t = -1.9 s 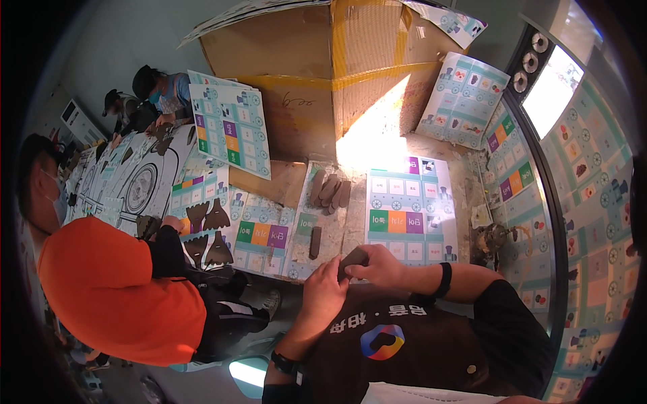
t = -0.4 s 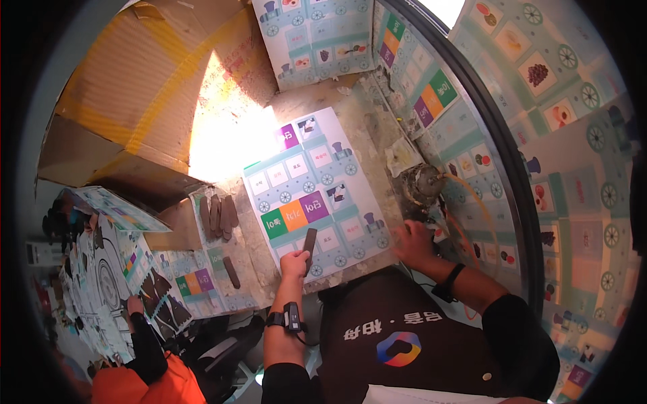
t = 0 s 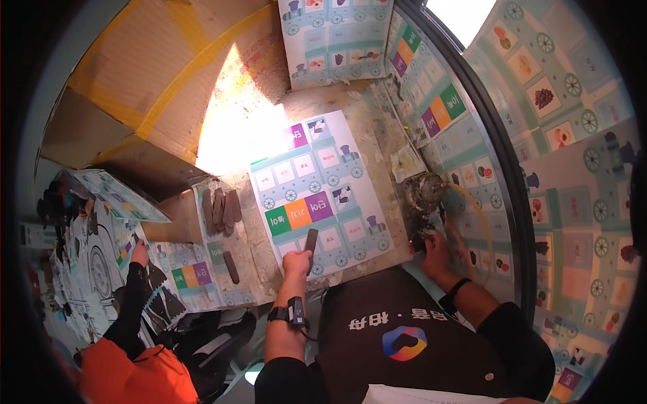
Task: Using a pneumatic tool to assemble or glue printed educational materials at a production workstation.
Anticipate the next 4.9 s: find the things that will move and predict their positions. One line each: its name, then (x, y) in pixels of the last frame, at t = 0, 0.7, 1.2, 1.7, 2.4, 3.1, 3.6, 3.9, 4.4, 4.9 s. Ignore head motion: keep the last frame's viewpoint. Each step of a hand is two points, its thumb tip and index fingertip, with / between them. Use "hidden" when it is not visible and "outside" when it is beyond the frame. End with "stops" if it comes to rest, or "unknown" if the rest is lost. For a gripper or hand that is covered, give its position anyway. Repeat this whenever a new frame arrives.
stack of brown strips: (310, 246) (316, 241) (319, 241) (318, 241) (319, 241) (318, 241) (319, 241) (311, 241) (268, 282) (278, 343)
pneumatic glue spray gun: (419, 240) (345, 243) (331, 247) (331, 247) (332, 249) (327, 252) (332, 255) (374, 237) (396, 232) (400, 231)
left hand: (310, 252)/(308, 253) (315, 249)/(310, 251) (317, 251)/(307, 253) (316, 251)/(307, 253) (317, 251)/(307, 253) (317, 251)/(307, 253) (317, 250)/(307, 253) (310, 252)/(300, 252) (274, 296)/(269, 289) (287, 351)/(280, 346)
right hand: (427, 254)/(427, 239) (364, 256)/(356, 238) (353, 260)/(347, 250) (353, 259)/(347, 250) (356, 258)/(352, 248) (351, 262)/(342, 251) (356, 266)/(343, 253) (384, 249)/(377, 234) (404, 241)/(402, 219) (346, 252)/(338, 237)

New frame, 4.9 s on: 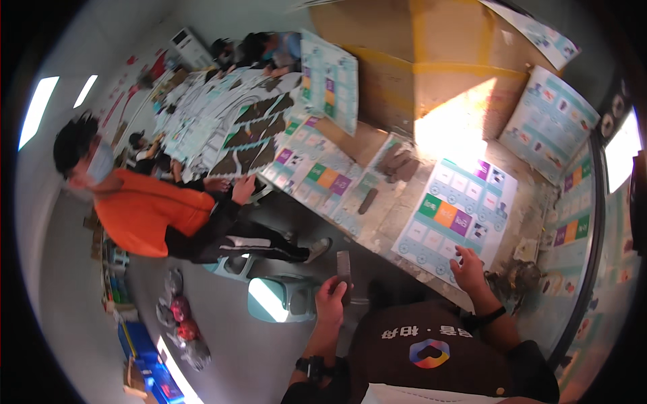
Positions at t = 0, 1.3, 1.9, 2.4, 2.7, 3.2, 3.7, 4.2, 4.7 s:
stack of brown strips: (344, 273) (299, 223) (297, 232) hidden hidden hidden (304, 245) (292, 250) (293, 251)
left hand: (343, 284)/(342, 276) (297, 234)/(300, 225) (301, 248)/(302, 236) (294, 261)/(306, 246) (298, 261)/(308, 249) (296, 261)/(306, 250) (305, 248)/(312, 245) (293, 253)/(298, 255) (296, 255)/(301, 257)
right hand: (453, 264)/(457, 250) (304, 242)/(309, 234) (307, 244)/(306, 242) (308, 253)/(301, 253) (312, 255)/(307, 256) (299, 258)/(292, 262) (309, 252)/(312, 249) (301, 258)/(305, 252) (299, 269)/(306, 257)

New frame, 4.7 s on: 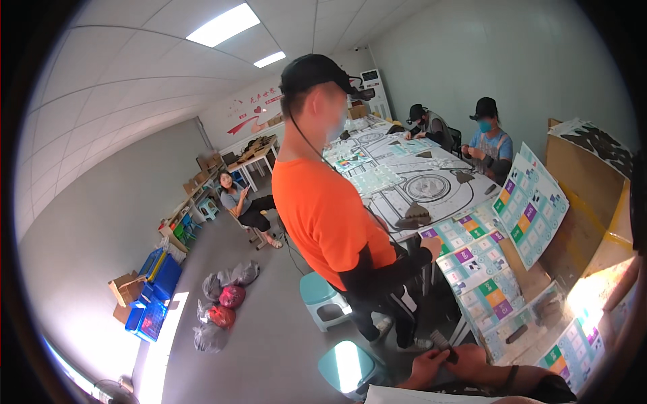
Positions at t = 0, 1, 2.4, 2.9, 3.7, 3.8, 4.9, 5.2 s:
stack of brown strips: (445, 346) (442, 344) (465, 336) (470, 332) (471, 333) (472, 334) (494, 240) hidden
left hand: (447, 351)/(444, 354) (443, 347)/(439, 348) (390, 392)/(386, 396) (387, 397)/(382, 400) (386, 401)/outside (386, 401)/outside (384, 401)/outside outside
right hand: (443, 365)/(454, 357) (449, 355)/(450, 350) (469, 350)/(469, 345) (474, 345)/(473, 341) (475, 346)/(473, 343) (475, 346)/(474, 343) (490, 304)/(490, 302) (459, 381)/(460, 380)

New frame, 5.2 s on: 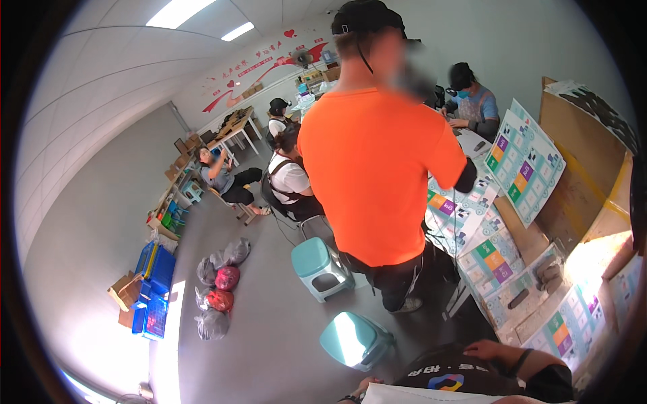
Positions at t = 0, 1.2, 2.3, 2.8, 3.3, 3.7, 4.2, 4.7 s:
left hand: (387, 381)/(382, 384) (389, 365)/(385, 370) (397, 385)/(391, 388) (410, 396)/(409, 393) (413, 391)/(413, 389) (422, 375)/(418, 376) (401, 390)/(397, 386) (410, 381)/(411, 379)
right hand: (464, 352)/(465, 350) (516, 350)/(522, 344) (517, 350)/(520, 345) (498, 382)/(496, 380) (515, 373)/(515, 370) (532, 346)/(532, 344) (525, 336)/(525, 336) (535, 327)/(534, 331)

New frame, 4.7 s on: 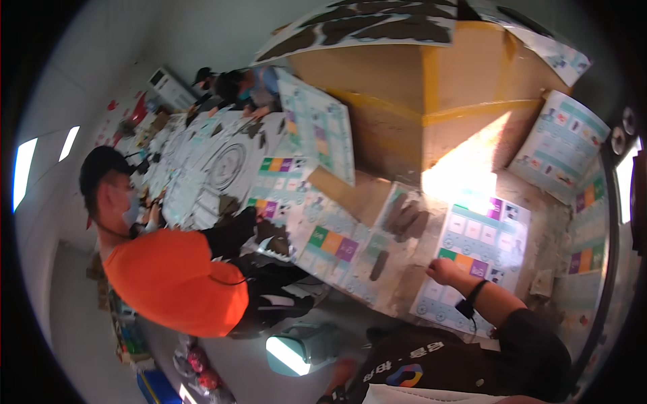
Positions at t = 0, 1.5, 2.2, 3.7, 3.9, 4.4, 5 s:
stack of brown strips: hidden (401, 219) (370, 314) (373, 327) (370, 326) (374, 329) (376, 333)
left hand: (351, 365)/(352, 362) (360, 370)/(359, 375) (369, 327)/(359, 318) (389, 339)/(391, 331) (390, 336)/(389, 332) stops
right hand: (426, 271)/(430, 272) (394, 212)/(400, 197) (376, 318)/(377, 299) (375, 333)/(376, 326) (374, 329)/(375, 326) (378, 315)/(372, 322) (377, 319)/(376, 322)

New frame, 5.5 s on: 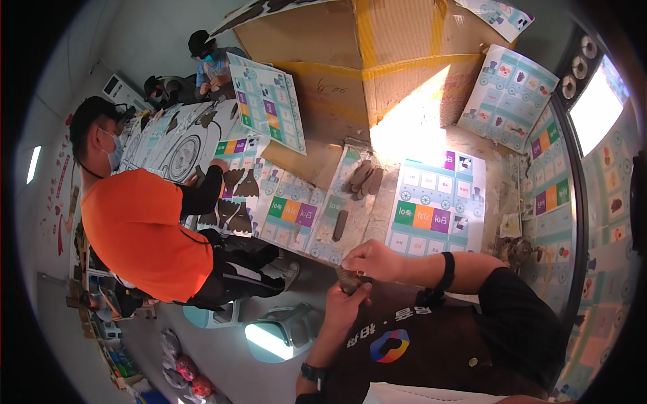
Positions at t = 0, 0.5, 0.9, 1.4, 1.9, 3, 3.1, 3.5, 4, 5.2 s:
right hand: (346, 264)/(346, 268) (345, 261)/(345, 268) (346, 261)/(347, 266) (346, 267)/(348, 272) (346, 267)/(351, 272) (346, 272)/(350, 270) (347, 274)/(349, 271) stops

